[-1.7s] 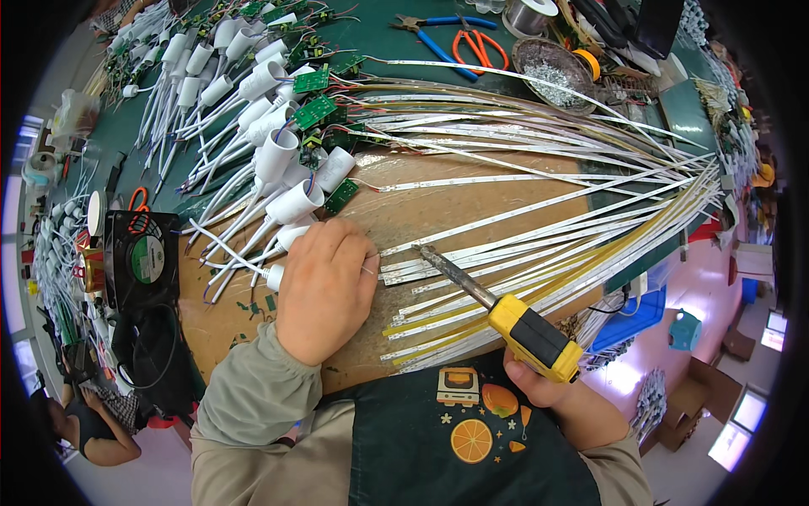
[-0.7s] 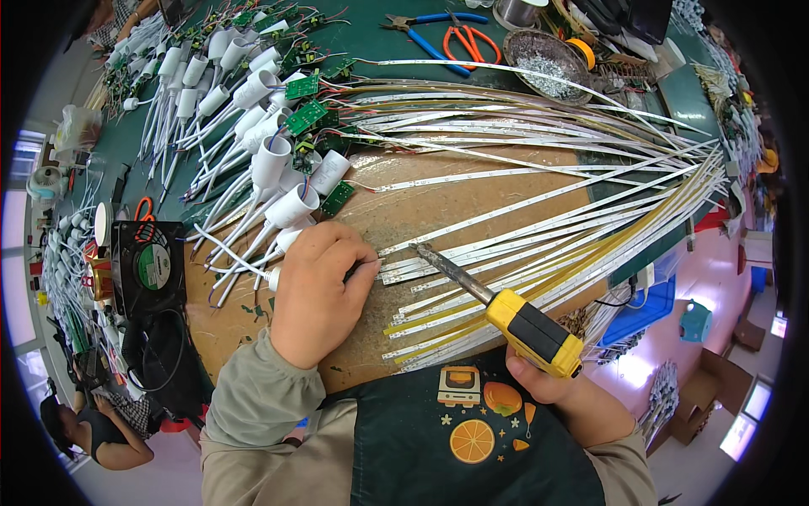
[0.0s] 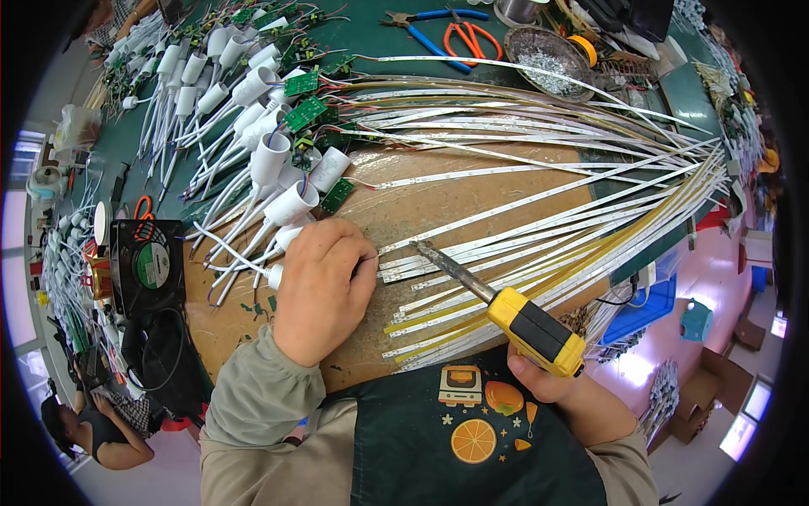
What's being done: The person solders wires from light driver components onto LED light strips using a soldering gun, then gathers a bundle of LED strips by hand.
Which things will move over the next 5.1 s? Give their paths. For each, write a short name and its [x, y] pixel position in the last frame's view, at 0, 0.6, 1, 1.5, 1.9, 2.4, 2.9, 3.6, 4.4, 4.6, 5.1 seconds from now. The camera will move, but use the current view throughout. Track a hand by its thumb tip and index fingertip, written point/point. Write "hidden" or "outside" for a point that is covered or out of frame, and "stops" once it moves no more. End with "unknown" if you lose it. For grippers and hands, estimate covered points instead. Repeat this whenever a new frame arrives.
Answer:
yellow soldering gun: [518, 318] [520, 319] [509, 313] [536, 303] [557, 285] [562, 283] [562, 283] [597, 285] [598, 273] [593, 271] [591, 271]
white LED strip: hidden hidden hidden hidden hidden hidden hidden hidden [532, 229] [533, 227] [533, 202]
left hand: [366, 261]/[365, 256] [370, 258]/[369, 252] [371, 259]/[370, 253] [371, 257]/[368, 253] [371, 257]/[368, 253] [369, 256]/[368, 252] [369, 258]/[366, 252] [313, 292]/[332, 259] [376, 283]/[375, 269] [381, 279]/[379, 268] [371, 262]/[375, 246]
right hand: [506, 365]/[506, 325] [503, 371]/[505, 345] [495, 368]/[497, 349] [512, 361]/[510, 315] [533, 344]/[528, 300] [539, 344]/[533, 290] [534, 344]/[532, 289] [566, 345]/[554, 286] [572, 333]/[557, 274] [567, 330]/[554, 272] [563, 329]/[552, 274]

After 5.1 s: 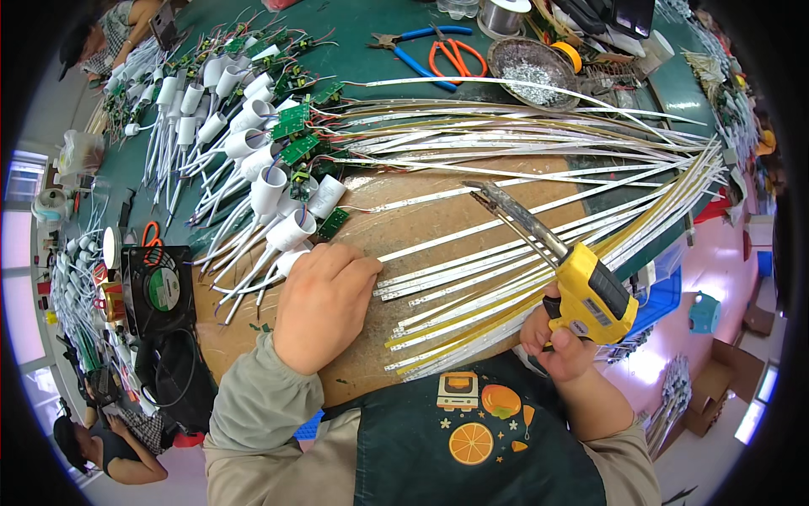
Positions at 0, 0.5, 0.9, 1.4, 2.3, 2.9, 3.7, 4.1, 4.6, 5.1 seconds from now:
yellow soldering gun: [583, 278] [582, 277] [584, 280] [583, 279] [578, 282] [576, 281] [573, 286] [522, 313] [491, 316] [494, 314]
light driver with white socket: hidden hidden hidden [205, 107] [289, 310] [286, 306] [280, 305] stops
left hand: [370, 280]/[373, 265] [381, 302]/[373, 265] [370, 308]/[374, 276] [225, 114]/[213, 102] [347, 314]/[363, 277] [365, 289]/[377, 271] [354, 279]/[361, 267] [353, 276]/[360, 264] unknown
right hand: [557, 336]/[545, 283] [555, 337]/[544, 281] [558, 339]/[545, 284] [555, 335]/[544, 282] [550, 341]/[540, 284] [547, 340]/[539, 281] [542, 345]/[535, 286] [504, 371]/[497, 328] [481, 374]/[483, 359] [482, 372]/[481, 356]

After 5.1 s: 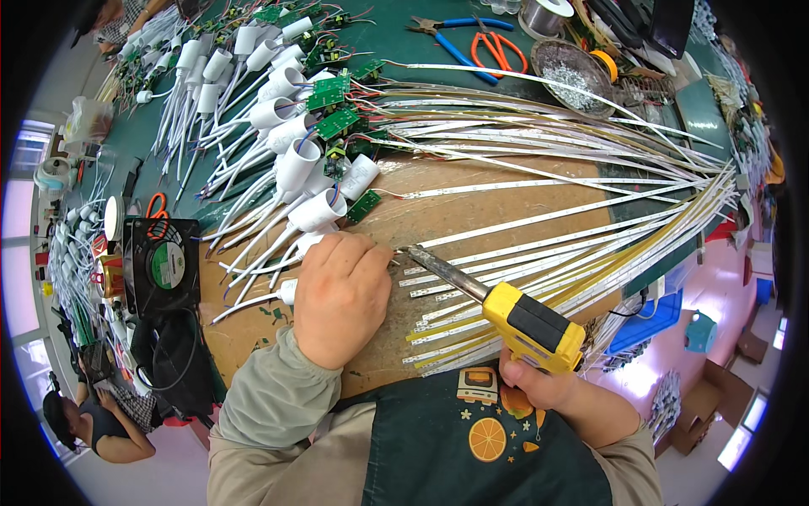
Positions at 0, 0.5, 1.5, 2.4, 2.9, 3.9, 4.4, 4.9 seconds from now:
yellow soldering gun: [516, 314] [521, 315] [525, 318] [517, 322] [515, 326] [535, 321] stops

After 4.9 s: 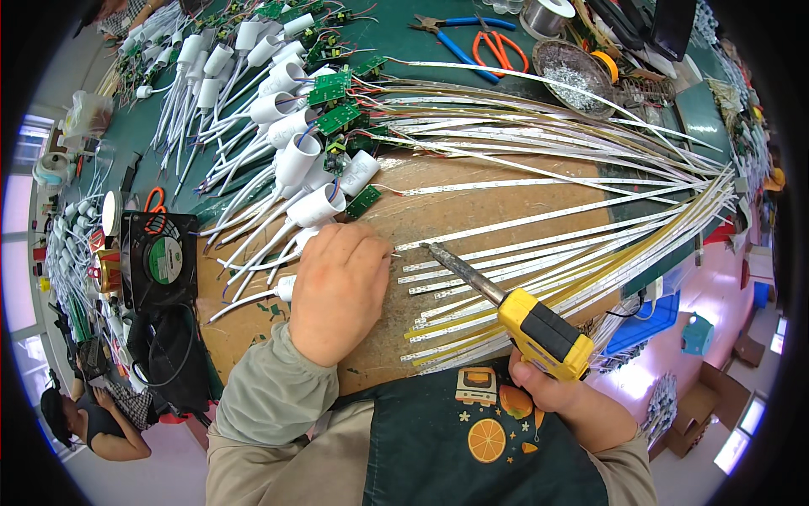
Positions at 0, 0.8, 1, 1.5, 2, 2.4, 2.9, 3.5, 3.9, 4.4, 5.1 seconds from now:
yellow soldering gun: [530, 320] [516, 322] [515, 320] [520, 320] [557, 308] [596, 303] [606, 298] [620, 288] [656, 300] [663, 296] [668, 298]
light driver with white socket: [291, 288] [291, 288] [290, 288] [291, 288] [291, 288] [295, 288] [297, 287] [286, 290] [281, 188] hidden hidden
white LED strip: [538, 216] [538, 216] [538, 216] [538, 216] [538, 216] [561, 215] [563, 216] [563, 219] [594, 181] hidden hidden
bundle of wired LED strips: [530, 126] [530, 126] [530, 126] [530, 126] [530, 126] [530, 126] [530, 126] [530, 126] [530, 126] [530, 126] [569, 148]
left hand: [380, 259]/[384, 252] [385, 254]/[386, 250] [385, 255]/[387, 249] [385, 255]/[387, 249] [385, 254]/[387, 250] [387, 253]/[388, 250] [374, 263]/[378, 244] [356, 279]/[357, 248] [307, 194]/[308, 155] [483, 94]/[455, 40] [458, 177]/[466, 118]
right hand: [509, 372]/[511, 351] [502, 376]/[506, 354] [500, 375]/[503, 354] [502, 375]/[505, 356] [527, 364]/[527, 318] [566, 356]/[564, 306] [579, 351]/[575, 300] [590, 338]/[592, 290] [620, 345]/[615, 289] [633, 338]/[629, 286] [641, 334]/[635, 289]

